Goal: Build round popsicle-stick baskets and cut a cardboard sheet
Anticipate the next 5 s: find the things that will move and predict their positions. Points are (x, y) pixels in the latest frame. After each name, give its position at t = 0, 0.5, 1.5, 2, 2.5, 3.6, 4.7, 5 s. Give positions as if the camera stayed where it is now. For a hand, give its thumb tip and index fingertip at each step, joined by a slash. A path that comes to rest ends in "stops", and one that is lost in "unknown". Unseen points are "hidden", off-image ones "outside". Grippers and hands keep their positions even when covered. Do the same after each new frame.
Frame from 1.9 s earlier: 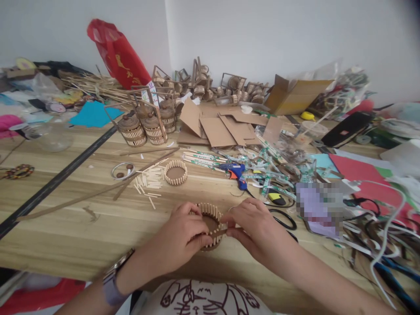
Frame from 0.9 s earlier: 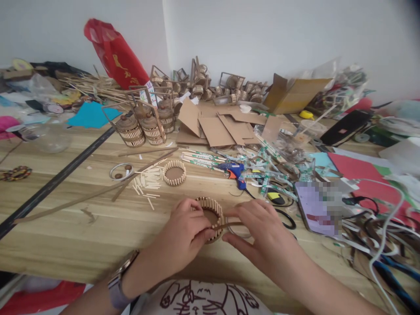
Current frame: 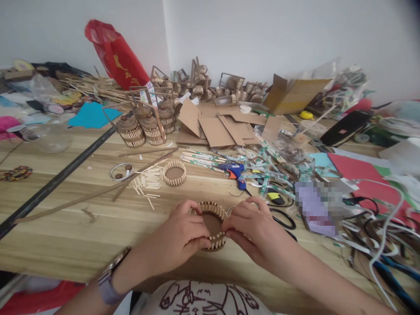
round stick-and-cardboard basket: (211, 226) (210, 221) (211, 227) (214, 220) (212, 221) (217, 234) (219, 232) (217, 230)
left hand: (213, 241)/(210, 251) (219, 232)/(212, 246) (214, 244)/(205, 258) (224, 243)/(222, 245) (216, 235)/(208, 248) (218, 255)/(214, 255) (219, 240)/(211, 249) (220, 244)/(214, 252)
right hand: (227, 226)/(223, 235) (229, 228)/(222, 223) (230, 225)/(219, 230) (226, 229)/(221, 238) (235, 227)/(237, 231) (232, 240)/(233, 253) (227, 256)/(225, 244) (224, 242)/(228, 247)

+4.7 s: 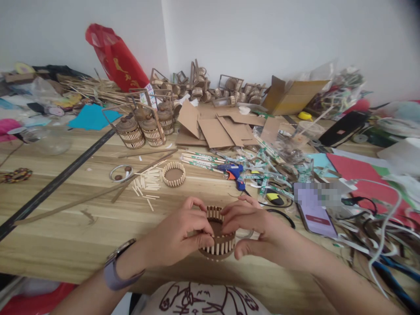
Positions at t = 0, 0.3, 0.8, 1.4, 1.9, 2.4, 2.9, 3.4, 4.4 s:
round stick-and-cardboard basket: (217, 233) (216, 230) (213, 223) (213, 220) (212, 217) (207, 183) (202, 174) stops
left hand: (217, 240)/(210, 250) (219, 244)/(212, 252) (216, 242)/(207, 249) (212, 240)/(207, 245) (208, 235)/(210, 240) (204, 219)/(207, 208) (211, 233)/(211, 232) (220, 231)/(220, 237) (206, 202)/(211, 194)
right hand: (226, 257)/(224, 244) (223, 242)/(227, 247) (224, 257)/(217, 231) (226, 230)/(225, 237) (221, 228)/(221, 237) (215, 193)/(213, 197) (217, 178)/(212, 172) (291, 166)/(289, 172) (253, 191)/(252, 199)

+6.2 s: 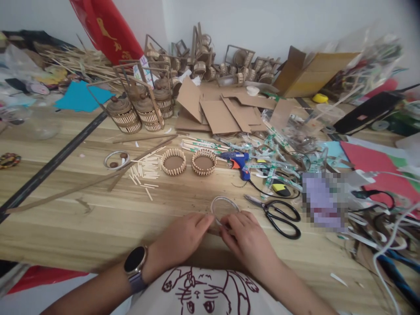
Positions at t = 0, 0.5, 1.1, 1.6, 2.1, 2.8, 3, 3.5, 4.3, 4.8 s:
narrow brown cardboard strip: (215, 230) (220, 232) (210, 229) (210, 230) (205, 230) (205, 231) (205, 231) stops
thin roll of white tape: (225, 212) (235, 206) (243, 257) (226, 250) (218, 247) (217, 248) (217, 247) (216, 248) (225, 249) (225, 250)
left hand: (204, 227)/(213, 220) (204, 228)/(212, 216) (209, 261)/(209, 234) (203, 259)/(204, 240) (191, 252)/(197, 241) (193, 253)/(197, 242) (195, 253)/(198, 242) (191, 251)/(195, 242) (193, 249)/(195, 243) (186, 234)/(189, 235)
right hand: (225, 223)/(224, 230) (234, 216)/(225, 217) (225, 228)/(229, 234) (211, 228)/(212, 232) (203, 224)/(201, 231) (202, 223)/(199, 229) (202, 223)/(199, 229) (202, 222)/(200, 231) (210, 226)/(210, 234) (209, 227)/(208, 234)

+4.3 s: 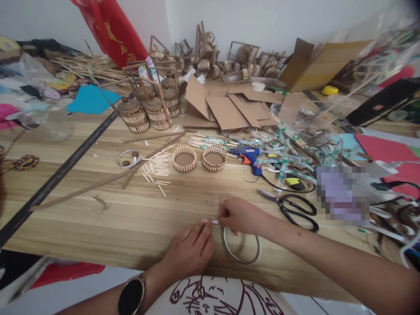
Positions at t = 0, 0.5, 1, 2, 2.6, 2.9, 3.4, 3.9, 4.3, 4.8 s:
narrow brown cardboard strip: (222, 226) (223, 225) (221, 226) (227, 207) (208, 225) (215, 226) (217, 220) (212, 221) stops
thin roll of white tape: (241, 243) (241, 245) (245, 242) (246, 240) (255, 248) (270, 253) (277, 238) (244, 251) (239, 242) (231, 240)
left hand: (208, 245)/(210, 238) (202, 229)/(204, 230) (208, 224)/(214, 228) (208, 210)/(206, 216) (177, 219)/(185, 225) (179, 222)/(183, 225) (188, 236)/(202, 226) (199, 239)/(206, 225) (203, 240)/(206, 230) (201, 241)/(207, 227)
right hand: (224, 222)/(225, 229) (223, 223)/(222, 230) (226, 224)/(223, 229) (240, 230)/(240, 240) (236, 233)/(241, 230) (254, 236)/(256, 234) (257, 227)/(267, 226) (223, 232)/(231, 230) (221, 225)/(227, 227) (213, 219)/(220, 229)

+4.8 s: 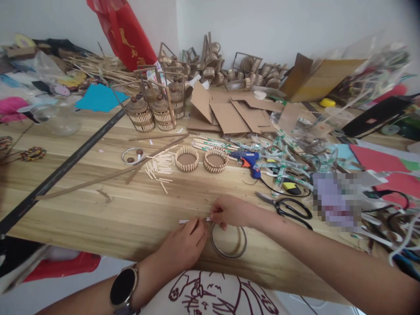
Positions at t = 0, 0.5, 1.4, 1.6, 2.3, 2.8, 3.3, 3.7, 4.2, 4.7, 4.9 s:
narrow brown cardboard strip: (209, 220) (209, 221) (211, 221) (211, 221) (212, 220) (213, 220) (219, 218) (230, 202) (225, 213) (218, 221) (216, 220)
thin roll of white tape: (229, 238) (228, 239) (230, 240) (234, 240) (241, 236) (240, 236) (238, 231) (239, 219) (240, 202) (257, 207) (252, 209)
left hand: (200, 239)/(206, 226) (200, 239)/(207, 226) (201, 240)/(210, 228) (200, 240)/(210, 229) (206, 236)/(213, 223) (205, 234)/(210, 226) (213, 217)/(217, 224) (213, 206)/(213, 213) (215, 211)/(214, 224) (202, 220)/(211, 224) (209, 226)/(209, 230)
right hand: (212, 218)/(219, 228) (212, 219)/(219, 231) (216, 216)/(219, 224) (218, 218)/(222, 225) (226, 219)/(230, 226) (226, 218)/(226, 227) (225, 216)/(222, 221) (229, 217)/(227, 225) (240, 206)/(228, 186) (247, 221)/(237, 202) (249, 214)/(240, 198)

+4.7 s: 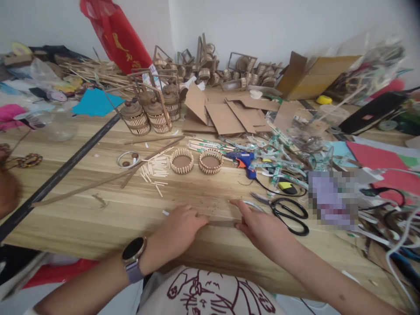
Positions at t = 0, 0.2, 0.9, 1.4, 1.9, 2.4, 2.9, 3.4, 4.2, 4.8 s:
thin roll of white tape: (253, 207) (247, 210) (224, 221) (229, 228) (265, 237) (245, 243) stops
left hand: (197, 223)/(206, 226) (204, 228)/(205, 232) (205, 221)/(205, 223) (206, 221)/(204, 228) (203, 229)/(208, 222) (205, 239)/(206, 236) (205, 237)/(212, 226) (207, 238)/(213, 226) (207, 239)/(213, 228) (207, 233)/(208, 233)
right hand: (243, 222)/(232, 203) (245, 215)/(235, 199) (221, 221)/(210, 221) (223, 220)/(212, 212) (241, 224)/(240, 231) (225, 224)/(229, 233) (226, 224)/(229, 235) (226, 223)/(230, 237) (226, 221)/(229, 234) (225, 218)/(224, 223)

